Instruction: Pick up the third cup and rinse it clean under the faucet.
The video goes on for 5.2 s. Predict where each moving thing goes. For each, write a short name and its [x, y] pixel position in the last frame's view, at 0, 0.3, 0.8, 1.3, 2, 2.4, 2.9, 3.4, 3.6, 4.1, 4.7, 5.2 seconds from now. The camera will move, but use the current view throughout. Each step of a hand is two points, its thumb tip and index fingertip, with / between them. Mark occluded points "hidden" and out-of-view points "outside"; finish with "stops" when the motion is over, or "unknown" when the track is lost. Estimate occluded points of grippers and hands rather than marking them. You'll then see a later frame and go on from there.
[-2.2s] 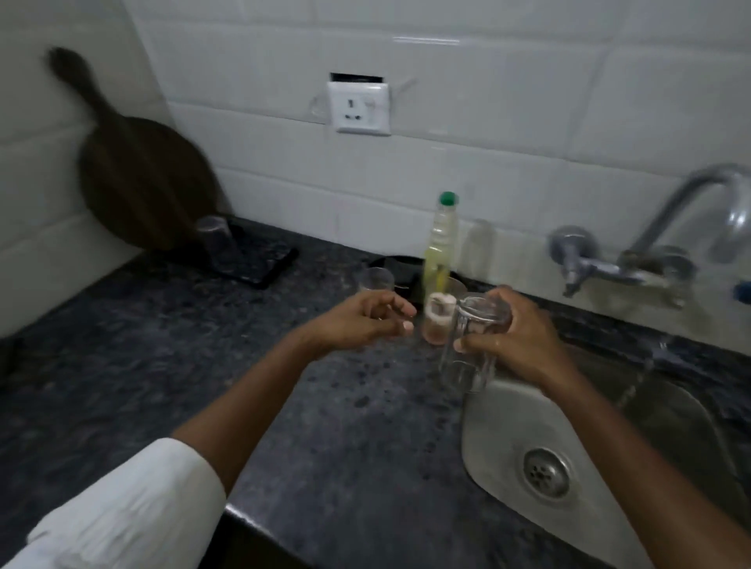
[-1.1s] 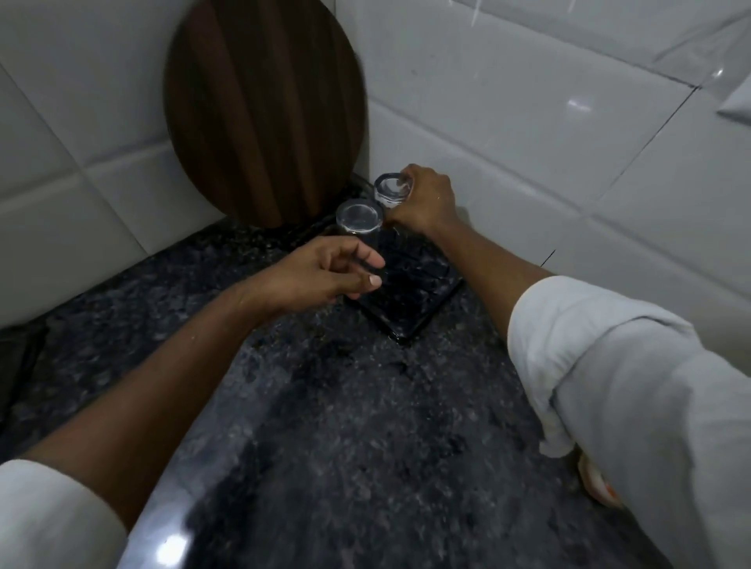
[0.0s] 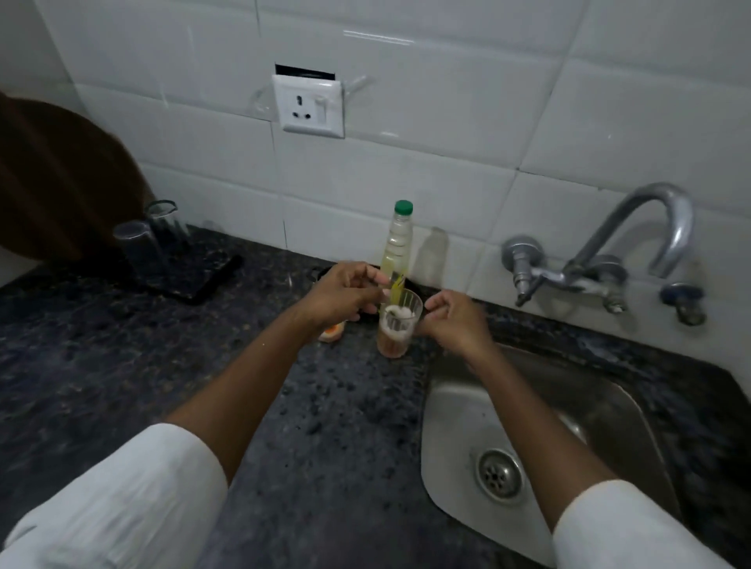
ribbed clear glass tumbler: [398, 324] [397, 318] [527, 363] [580, 364] [594, 376] [595, 373] [578, 375] [580, 383] [576, 370] [567, 393] [568, 396] [568, 385]
left hand: [386, 293]/[387, 286] [385, 282]/[388, 276] [527, 305]/[494, 313] [530, 277]/[510, 305] [523, 279]/[519, 310] [544, 344]/[549, 367] [561, 356]/[567, 376] [567, 359]/[574, 386] [557, 368]/[569, 382] [556, 372]/[560, 394] [557, 371]/[561, 395] [572, 383]/[534, 363]
right hand: [408, 328]/[423, 313] [370, 327]/[401, 309] [498, 367]/[531, 353] [550, 368]/[584, 352] [562, 378]/[597, 363] [565, 370]/[602, 359] [594, 408]/[581, 382] [573, 403]/[564, 396] [571, 379]/[562, 380] [558, 410]/[551, 410] [557, 412]/[554, 410] [572, 403]/[568, 392]

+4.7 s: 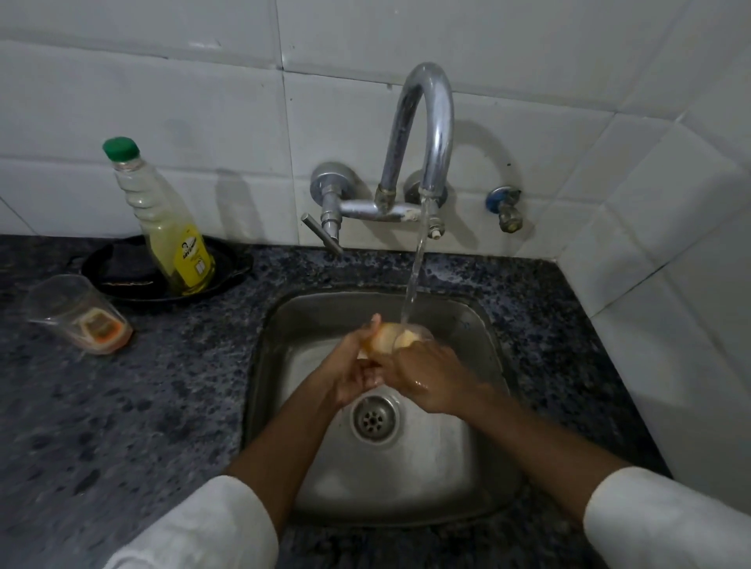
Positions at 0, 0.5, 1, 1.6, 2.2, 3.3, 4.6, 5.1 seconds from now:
ribbed clear glass tumbler: [397, 341] [396, 330] [394, 325] [400, 310] [400, 303] [395, 297] [388, 304] [390, 300]
left hand: [384, 318]/[398, 338] [400, 327]/[366, 312] [398, 305]/[372, 295] [381, 308]/[398, 313] [384, 285]/[404, 302] [383, 290]/[401, 299] [379, 297]/[398, 308] [416, 321]/[388, 285]
right hand: [383, 365]/[386, 361] [401, 348]/[398, 336] [411, 332]/[405, 328] [382, 312]/[369, 325] [380, 315]/[383, 328] [377, 301]/[372, 316] [372, 309]/[367, 324] [412, 312]/[391, 313]

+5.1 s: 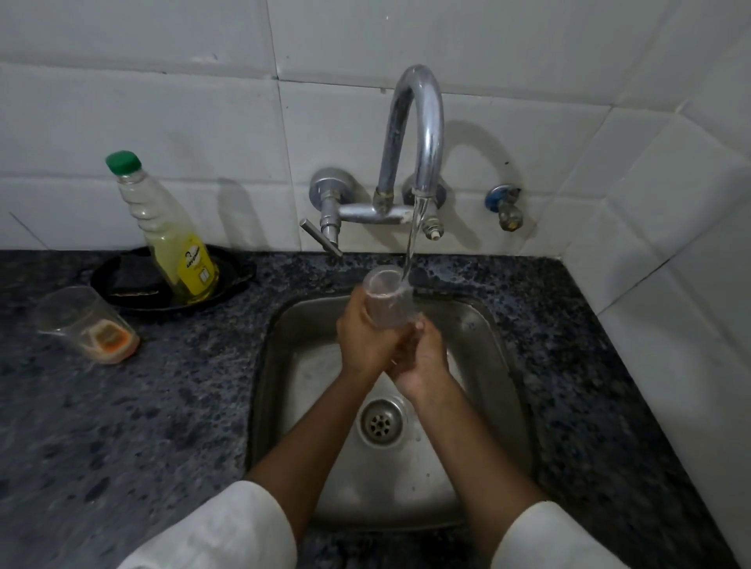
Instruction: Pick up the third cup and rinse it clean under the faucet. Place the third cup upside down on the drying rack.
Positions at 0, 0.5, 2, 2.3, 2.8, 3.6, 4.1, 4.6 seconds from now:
ribbed clear glass tumbler: [391, 302] [389, 308] [404, 309] [399, 309] [409, 311] [312, 342] [285, 321] [351, 376]
left hand: [417, 322]/[388, 287] [401, 336]/[413, 316] [435, 330]/[405, 289] [424, 329]/[407, 292] [405, 347]/[391, 296] [323, 357]/[305, 311] [285, 337]/[267, 291] [287, 368]/[296, 327]
right hand: [414, 313]/[393, 314] [393, 269]/[394, 290] [403, 273]/[411, 294] [400, 269]/[406, 290] [412, 271]/[417, 295] [323, 244]/[342, 257] [319, 277]/[325, 271] [303, 415]/[326, 344]

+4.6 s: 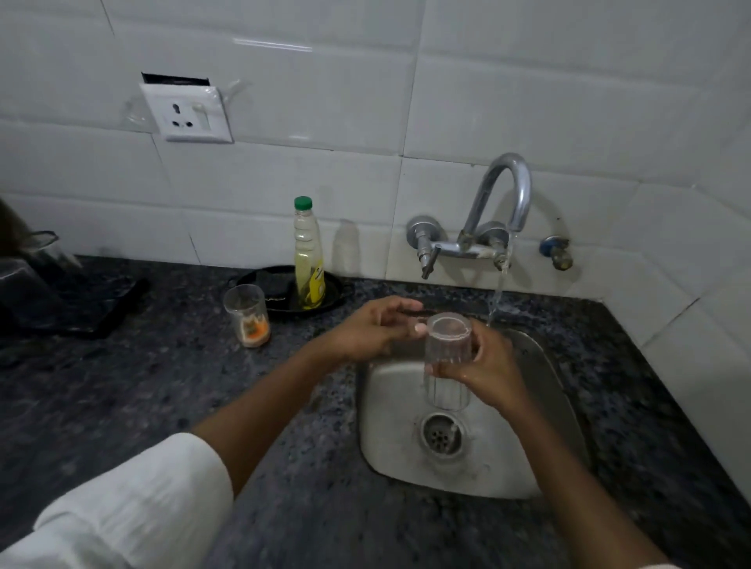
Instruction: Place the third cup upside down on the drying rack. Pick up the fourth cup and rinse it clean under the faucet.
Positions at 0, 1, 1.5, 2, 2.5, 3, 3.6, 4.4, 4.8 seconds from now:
ribbed clear glass tumbler: [447, 360] [104, 244] [95, 260] [91, 260] [91, 260] [91, 260] [91, 260] hidden hidden
clear glass tumbler: [248, 316] [248, 316] [248, 316] [248, 316] [248, 316] [258, 315] [484, 332] [485, 308] [489, 311]
left hand: [422, 334]/[423, 311] [15, 278]/[18, 268] [18, 271]/[20, 262] [83, 254]/[82, 245] [200, 269]/[200, 260] [214, 281]/[215, 271] [451, 263]/[422, 277] [428, 244]/[426, 276] [419, 248]/[427, 278]
right hand: [427, 372]/[441, 326] [51, 249]/[74, 219] [49, 266]/[75, 241] [106, 243]/[120, 221] [249, 310]/[268, 283] [234, 322]/[258, 297] [458, 339]/[487, 314] [467, 312]/[491, 290] [469, 314]/[495, 292]

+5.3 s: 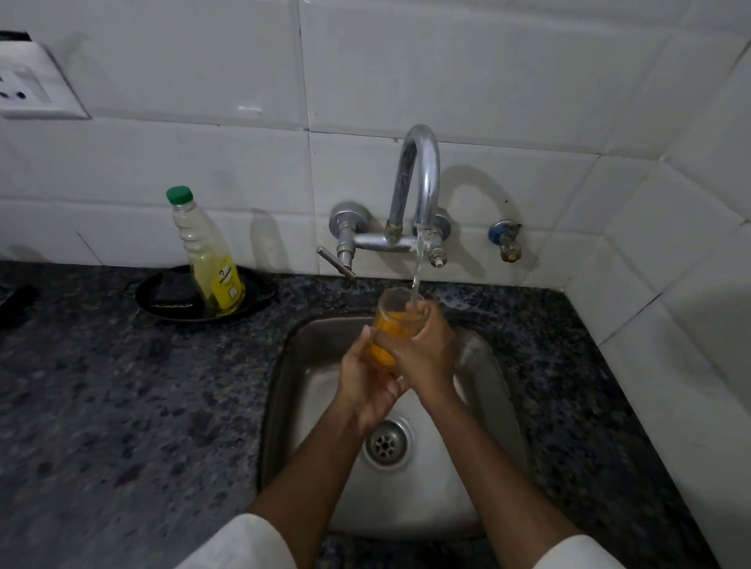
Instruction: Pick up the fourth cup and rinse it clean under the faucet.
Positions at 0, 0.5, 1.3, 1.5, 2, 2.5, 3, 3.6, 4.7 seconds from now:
clear glass tumbler: [395, 328] [396, 329] [397, 330] [403, 346] [393, 323] [400, 327] [398, 331] [394, 335] [395, 310]
left hand: [376, 328]/[407, 334] [381, 317]/[410, 330] [387, 330]/[405, 336] [395, 332]/[405, 349] [382, 320]/[398, 331] [384, 319]/[411, 338] [411, 332]/[386, 309] [403, 345]/[385, 314] [380, 311]/[402, 319]
right hand: [367, 327]/[403, 308] [398, 328]/[388, 332] [389, 346]/[380, 342] [387, 356]/[389, 356] [378, 342]/[372, 341] [379, 340]/[388, 338] [415, 335]/[398, 336] [413, 291]/[408, 310] [379, 311]/[374, 324]

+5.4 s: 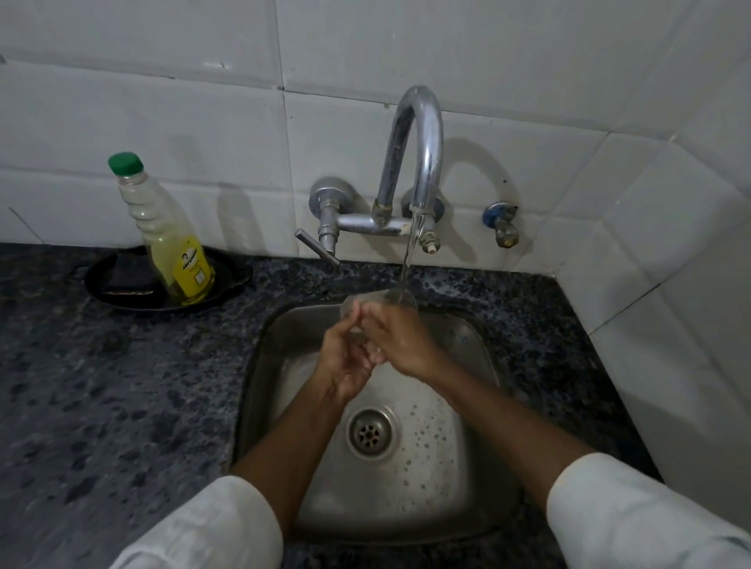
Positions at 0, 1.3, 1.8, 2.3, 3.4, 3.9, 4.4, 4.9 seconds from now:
clear glass tumbler: [379, 307] [382, 324] [388, 323] [394, 312] [394, 307] [390, 324] [397, 319] [313, 340]
left hand: [363, 303]/[387, 313] [403, 332]/[405, 317] [411, 340]/[404, 318] [415, 336]/[394, 307] [417, 329]/[395, 298] [417, 354]/[408, 318] [406, 339]/[397, 296] [335, 351]/[308, 306]
right hand: [364, 321]/[359, 333] [383, 279]/[396, 305] [397, 290]/[404, 317] [400, 291]/[389, 302] [396, 293]/[404, 312] [385, 298]/[390, 313] [412, 300]/[399, 322] [344, 272]/[345, 286]

